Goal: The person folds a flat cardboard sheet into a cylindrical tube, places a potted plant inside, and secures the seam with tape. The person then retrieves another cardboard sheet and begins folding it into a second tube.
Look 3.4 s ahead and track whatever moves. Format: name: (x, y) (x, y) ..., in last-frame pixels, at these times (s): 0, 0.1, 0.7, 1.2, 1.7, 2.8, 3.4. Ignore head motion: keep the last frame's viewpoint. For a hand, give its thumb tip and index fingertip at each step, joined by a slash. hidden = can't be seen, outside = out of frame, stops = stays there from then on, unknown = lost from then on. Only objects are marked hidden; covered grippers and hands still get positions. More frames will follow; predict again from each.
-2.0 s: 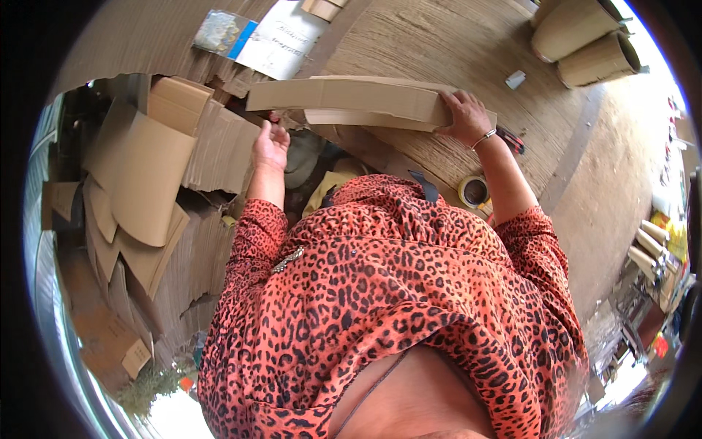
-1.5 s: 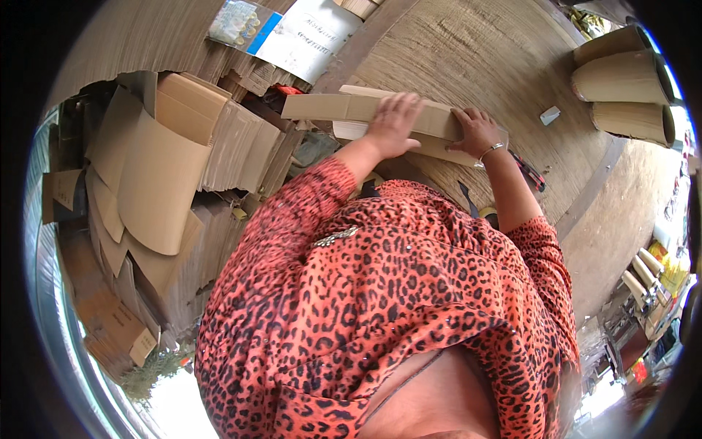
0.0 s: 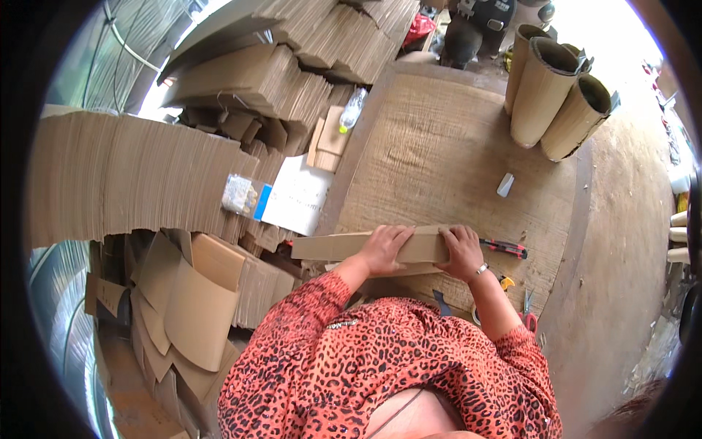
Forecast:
long creased cardboard strip: (378, 246) (379, 239) (361, 230) (351, 228) (329, 235) (226, 88) hidden
left hand: (403, 263)/(410, 226) (391, 256)/(397, 219) (346, 238)/(339, 202) (301, 231)/(290, 204) (258, 210)/(224, 212) (211, 85)/(205, 89) (449, 292)/(458, 292)
right hand: (440, 265)/(443, 231) (450, 265)/(457, 231) (435, 272)/(444, 231) (441, 298)/(453, 262) (422, 293)/(427, 257) (455, 328)/(472, 312) (438, 389)/(442, 383)

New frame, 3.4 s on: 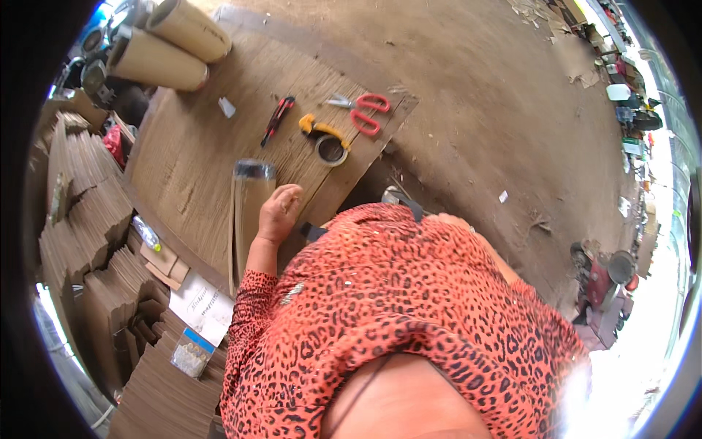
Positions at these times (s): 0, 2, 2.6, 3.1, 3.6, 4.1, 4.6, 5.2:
left hand: (297, 199)/(298, 190) outside outside outside outside/(236, 7) (178, 47)/(176, 56) (170, 85)/(168, 100) (168, 107)/(163, 123)

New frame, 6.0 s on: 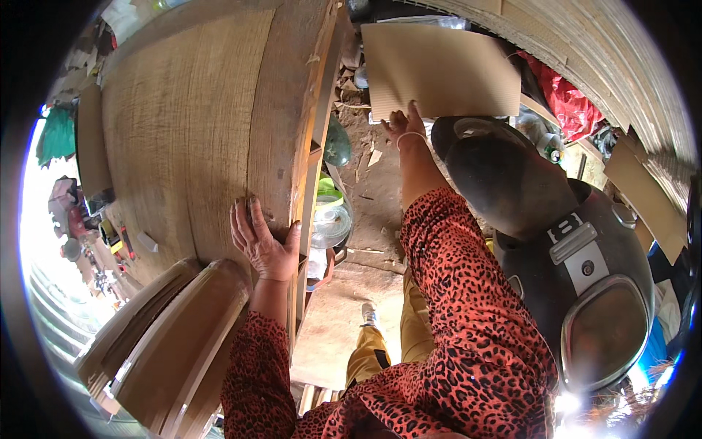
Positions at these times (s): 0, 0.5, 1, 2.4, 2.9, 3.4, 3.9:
large creased cardboard sheet: (441, 71) (440, 73) (440, 75) (416, 337) outside outside outside
left hand: (301, 224)/(254, 200) (301, 226)/(254, 201) (302, 221)/(257, 197) (321, 330)/(328, 306) outside/(281, 432) outside outside
right hand: (410, 102)/(402, 107) (393, 118)/(393, 129) (412, 93)/(406, 90) (479, 363)/(473, 344) (476, 325)/(470, 305) (470, 305)/(461, 296) (480, 338)/(458, 316)

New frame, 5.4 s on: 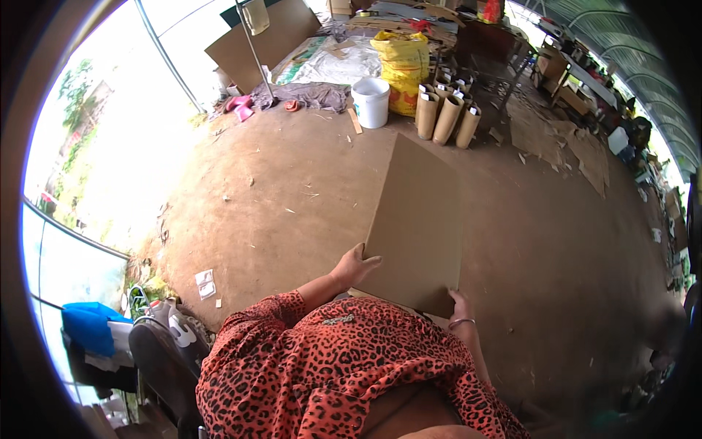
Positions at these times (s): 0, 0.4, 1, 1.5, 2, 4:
large creased cardboard sheet: (417, 228) (378, 170) (344, 104) (318, 70) (307, 52) outside
left hand: (379, 259)/(372, 253) (350, 199)/(347, 200) (323, 126)/(321, 129) (306, 90)/(303, 94) (291, 68)/(290, 72) (325, 9)/(327, 9)
right hand: (451, 288)/(448, 286) (425, 219)/(424, 221) (387, 129)/(387, 133) (356, 80)/(355, 86) (335, 56)/(336, 59) (349, 7)/(353, 8)

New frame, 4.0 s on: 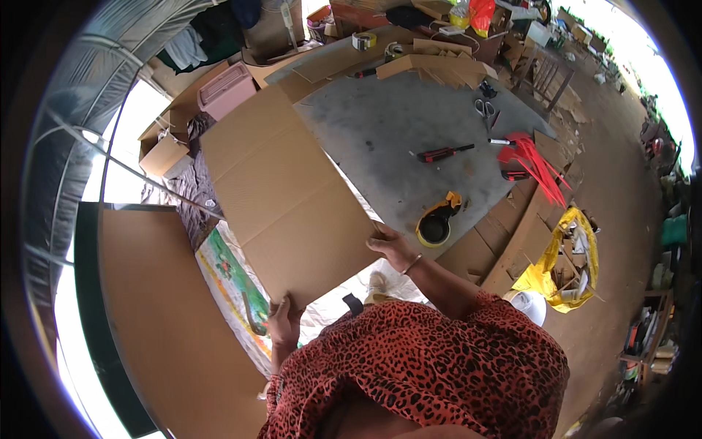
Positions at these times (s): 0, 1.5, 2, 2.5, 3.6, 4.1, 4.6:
large creased cardboard sheet: (285, 198) (417, 105) (441, 79) (426, 44) stops
narrow cardboard strip: (273, 258) (273, 258) (273, 258) (273, 258) (273, 258) (273, 258) (277, 277)
left hand: (285, 296)/(283, 286) (318, 102)/(323, 103) (312, 112)/(315, 114) (304, 200)/(306, 205) (304, 233)/(305, 237) (301, 250)/(301, 254) (295, 262)/(294, 263)
right hand: (370, 242)/(363, 224) (408, 94)/(412, 94) (411, 59)/(415, 66) (357, 125)/(359, 118) (378, 83)/(381, 74) (410, 67)/(410, 60) (420, 65)/(418, 58)

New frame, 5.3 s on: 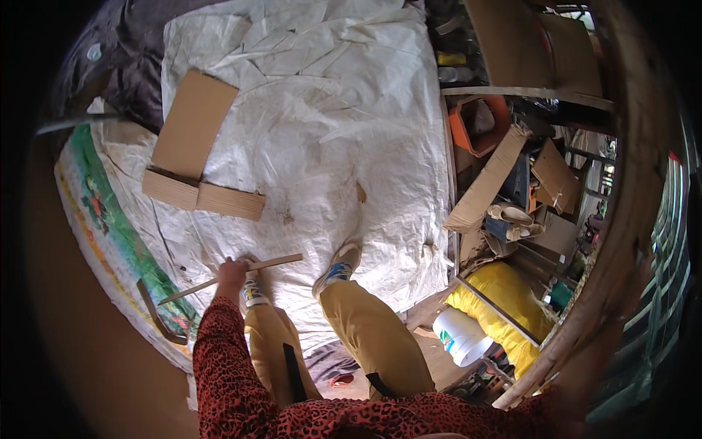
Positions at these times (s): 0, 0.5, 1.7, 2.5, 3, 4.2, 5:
narrow cardboard strip: (233, 277) outside hidden hidden hidden hidden hidden
left hand: (242, 270)/(243, 270) (306, 280)/(307, 271) unknown
right hand: (634, 255)/(645, 235) (618, 236)/(626, 219) (540, 432)/(591, 404) (555, 368)/(576, 344) (615, 323)/(624, 300) (633, 292)/(632, 280) (631, 265)/(623, 250)

